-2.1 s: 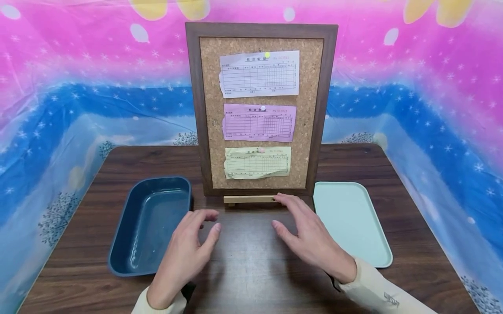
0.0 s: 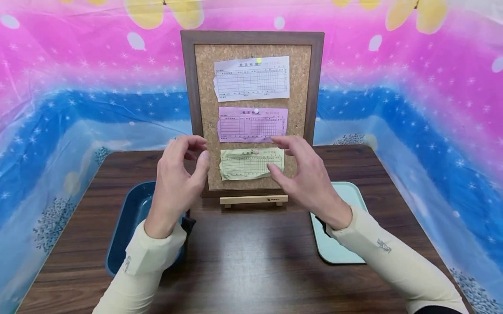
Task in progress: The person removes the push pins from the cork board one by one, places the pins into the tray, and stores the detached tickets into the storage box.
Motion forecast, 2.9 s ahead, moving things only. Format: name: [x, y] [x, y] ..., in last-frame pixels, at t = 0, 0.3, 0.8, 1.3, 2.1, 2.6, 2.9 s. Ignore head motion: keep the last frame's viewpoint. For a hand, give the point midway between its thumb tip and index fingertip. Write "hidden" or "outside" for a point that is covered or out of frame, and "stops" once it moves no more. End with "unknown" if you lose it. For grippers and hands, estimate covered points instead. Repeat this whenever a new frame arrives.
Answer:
left hand: [205, 148] [200, 138] [206, 121] [203, 108] [208, 87] [213, 84] [215, 83]
right hand: [264, 152] [265, 140] [264, 123] [260, 104] [255, 70] [255, 67] [254, 64]

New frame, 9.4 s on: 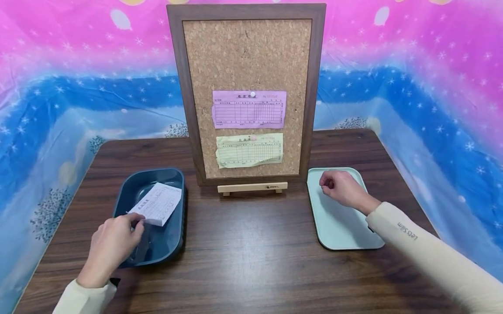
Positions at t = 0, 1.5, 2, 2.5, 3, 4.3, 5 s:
white paper ticket: [156, 205] [155, 212] [167, 229] stops
left hand: [145, 219] [158, 231] [159, 213] [163, 198] [166, 163] [198, 124] [208, 114]
right hand: [314, 186] [307, 185] [298, 175] [295, 164] [290, 153] [270, 126] [260, 111]

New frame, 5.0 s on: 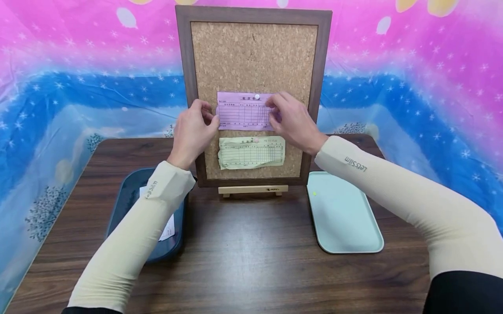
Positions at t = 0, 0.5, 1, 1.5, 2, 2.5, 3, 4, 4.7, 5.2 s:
pink paper ticket: [253, 112] [253, 112] [253, 112] [252, 112] [252, 114] [252, 114] [247, 116] [208, 115] [175, 141] [154, 174]
left hand: [212, 115] [217, 114] [218, 111] [219, 111] [220, 112] [218, 112] [213, 113] [170, 103] [146, 111] [143, 139]
right hand: [264, 114] [256, 102] [254, 101] [252, 102] [251, 103] [254, 105] [262, 108] [282, 114] [297, 122] [310, 136]

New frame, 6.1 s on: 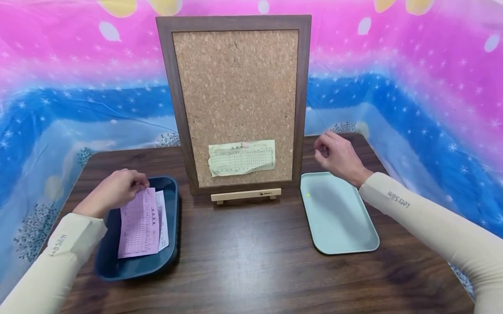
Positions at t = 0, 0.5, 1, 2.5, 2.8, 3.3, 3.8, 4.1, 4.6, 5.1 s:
pink paper ticket: [139, 222] [142, 225] [142, 227] [141, 233] stops
left hand: [147, 185] [148, 194] [147, 197] [155, 191] [159, 192] [170, 185] [180, 179] [188, 172] [203, 163] [207, 160]
right hand: [309, 151] [304, 170] [303, 179] [302, 177] [302, 171] [296, 166] [284, 166] [272, 163] [248, 158] [244, 149]

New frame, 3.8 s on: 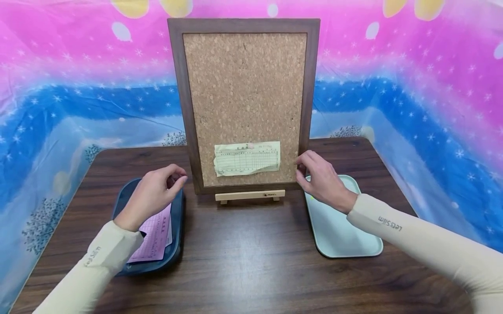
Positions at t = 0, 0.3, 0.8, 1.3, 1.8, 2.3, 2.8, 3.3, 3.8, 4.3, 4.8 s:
pale green paper ticket: [247, 159] [247, 159] [247, 159] [247, 159] [247, 160] [246, 159] [245, 161] [242, 158] [229, 152] [198, 166] [173, 183]
left hand: [185, 178] [194, 171] [208, 163] [212, 159] [214, 158] [216, 158] [215, 158] [210, 153] [196, 151] [173, 145] [160, 150]
right hand: [289, 168] [277, 164] [253, 158] [249, 150] [247, 149] [247, 150] [248, 153] [253, 159] [267, 157] [279, 157] [287, 159]

